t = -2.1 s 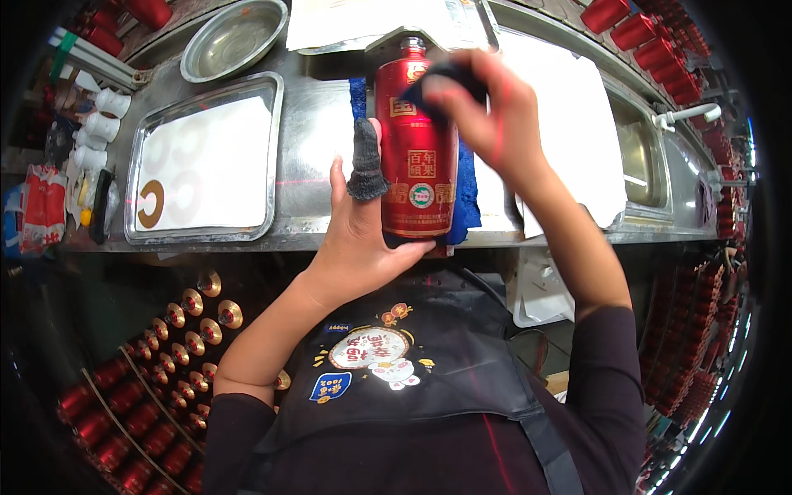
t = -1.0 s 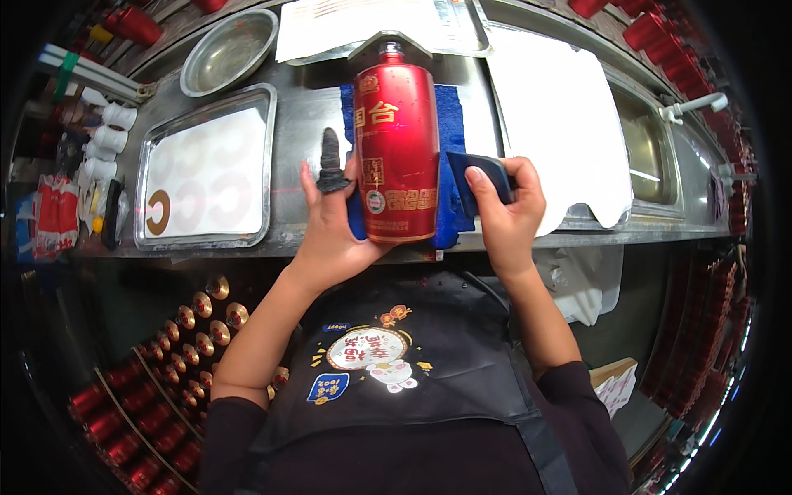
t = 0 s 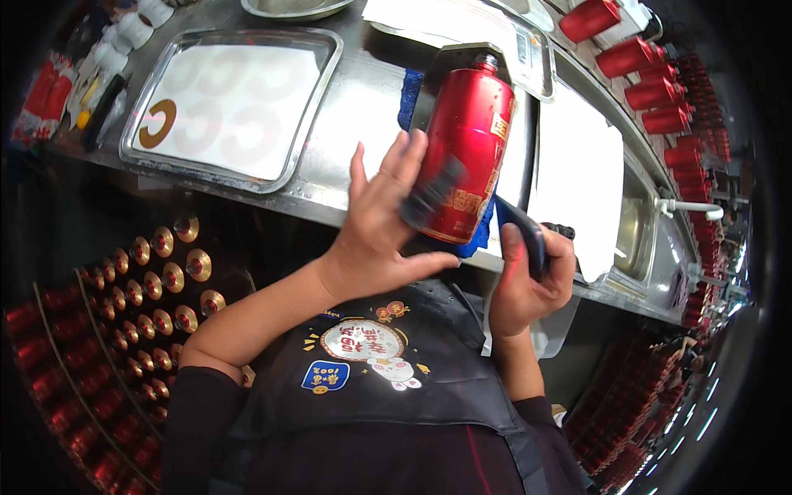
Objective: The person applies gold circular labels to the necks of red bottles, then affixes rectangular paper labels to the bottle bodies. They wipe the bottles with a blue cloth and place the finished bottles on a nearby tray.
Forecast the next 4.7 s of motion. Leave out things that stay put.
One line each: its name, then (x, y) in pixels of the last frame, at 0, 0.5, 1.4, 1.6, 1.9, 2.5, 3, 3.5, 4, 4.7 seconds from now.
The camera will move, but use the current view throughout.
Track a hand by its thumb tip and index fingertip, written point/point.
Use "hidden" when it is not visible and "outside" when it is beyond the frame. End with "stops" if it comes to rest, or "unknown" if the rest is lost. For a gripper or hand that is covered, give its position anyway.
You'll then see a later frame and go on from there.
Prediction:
red bottle with gold lettering: (463, 151) (468, 151) (466, 149) (462, 152) (462, 147) (455, 149) (457, 152) (441, 147) (455, 147) (477, 161)
dark blue squeegee: (520, 233) (526, 219) (462, 242) (539, 179) (516, 223) (490, 163) (498, 145) (471, 209) (490, 213) (502, 231)
left hand: (450, 256)/(455, 186) (426, 233)/(411, 195) (421, 220)/(421, 156) (418, 223)/(421, 153) (445, 229)/(459, 158) (429, 243)/(406, 138) (421, 236)/(422, 142) (409, 243)/(411, 147) (443, 249)/(427, 156) (489, 49)/(458, 43)
right hand: (490, 231)/(512, 223) (511, 211)/(530, 210) (474, 222)/(464, 217) (511, 202)/(515, 194) (497, 231)/(502, 221) (485, 161)/(493, 148) (498, 167)/(511, 162) (471, 225)/(477, 218) (504, 198)/(509, 198) (449, 233)/(505, 164)

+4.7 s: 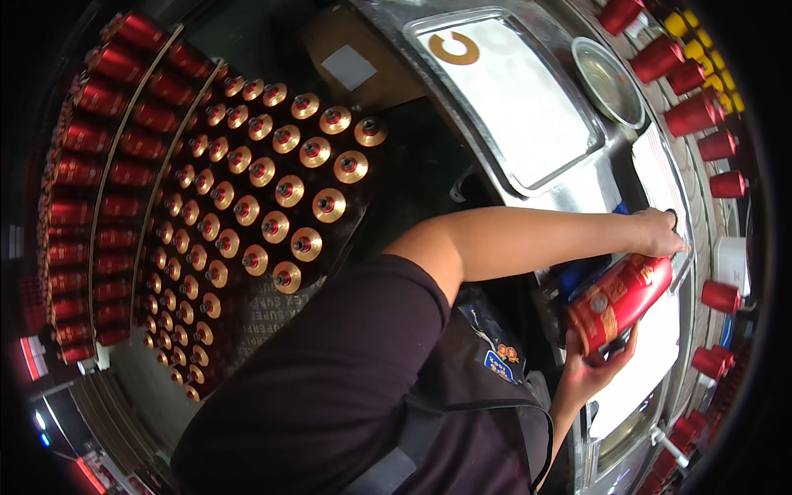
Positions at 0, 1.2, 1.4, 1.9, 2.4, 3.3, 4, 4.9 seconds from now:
red bottle with gold lettering: (619, 301) (246, 291) (242, 298) hidden hidden hidden hidden hidden
dark blue squeegee: (601, 355) (555, 298) (557, 332) (622, 334) (634, 332) (648, 205) (621, 395) (599, 415)
plain red bottle: hidden hidden hidden (695, 53) (645, 40) (633, 75) (635, 117) (606, 111)
large white backing sheet: (643, 359) (643, 359) (643, 359) (643, 359) (643, 359) (643, 359) (644, 338) (627, 344)
left hand: (676, 244)/(660, 220) (245, 286)/(240, 294) (228, 291)/(229, 296) (639, 103)/(635, 61) (662, 40)/(641, 9) (635, 72)/(602, 46) (606, 144)/(613, 80) (590, 132)/(597, 65)
right hand: (573, 330)/(634, 317) (533, 251)/(542, 188) (540, 273)/(554, 218) (629, 336)/(636, 314) (636, 334)/(642, 325) (639, 190)/(644, 180) (605, 388)/(621, 366) (617, 375)/(619, 373)

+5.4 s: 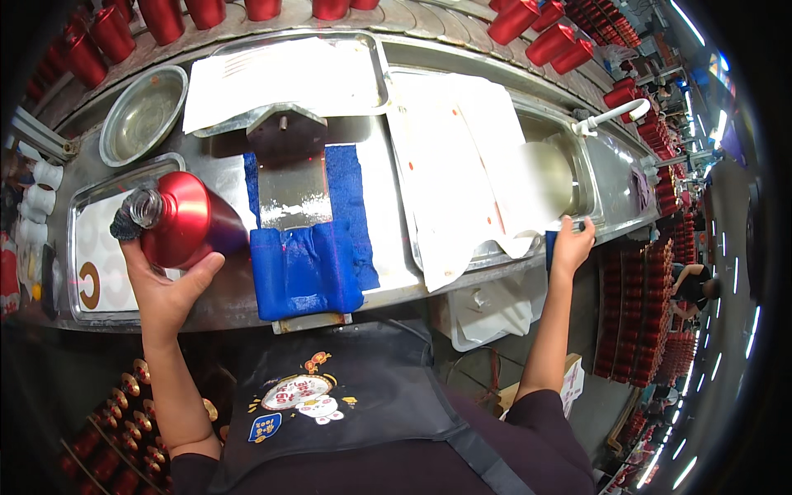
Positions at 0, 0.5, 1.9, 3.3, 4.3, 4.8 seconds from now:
dark blue squeegee: (553, 247) hidden (336, 275) (380, 255) (202, 351) (291, 333)
plain red bottle: (188, 220) (190, 223) (200, 233) (217, 238) stops
large white backing sheet: (464, 167) (514, 121) hidden hidden hidden hidden
gold C-shaped label: (89, 285) (89, 285) (89, 285) (103, 217) (127, 325) (192, 334)
left hand: (210, 255)/(149, 199) (211, 249)/(155, 195) (248, 259)/(184, 182) (94, 229)/(74, 234) (113, 322)/(88, 286) (169, 312)/(107, 274)
right hand: (569, 214)/(584, 217) (543, 156)/(542, 154) (299, 252)/(287, 180) (359, 227)/(358, 185) (151, 316)/(147, 299) (239, 301)/(228, 220)

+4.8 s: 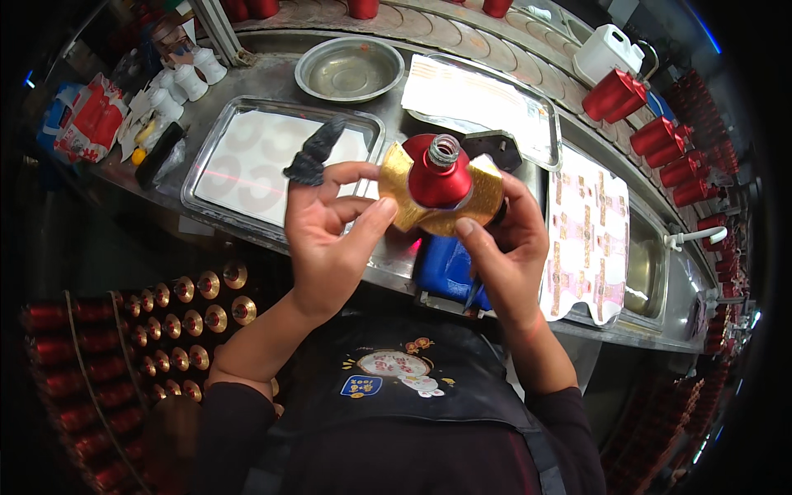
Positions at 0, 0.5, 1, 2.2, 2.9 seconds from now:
dark blue squeegee: (483, 266) (477, 250) (478, 227) hidden hidden
plain red bottle: (436, 183) (429, 181) (417, 192) (424, 192) (415, 193)
gold C-shaped label: (439, 213) (442, 182) (416, 196) (399, 200) (426, 204)
left hand: (384, 206)/(340, 146) (405, 154)/(413, 138) (405, 194)/(397, 157) (410, 195)/(404, 154) (411, 204)/(395, 155)
right hand: (458, 224)/(478, 166) (488, 193)/(499, 149) (452, 196)/(472, 122) (452, 190)/(474, 125) (446, 199)/(465, 130)

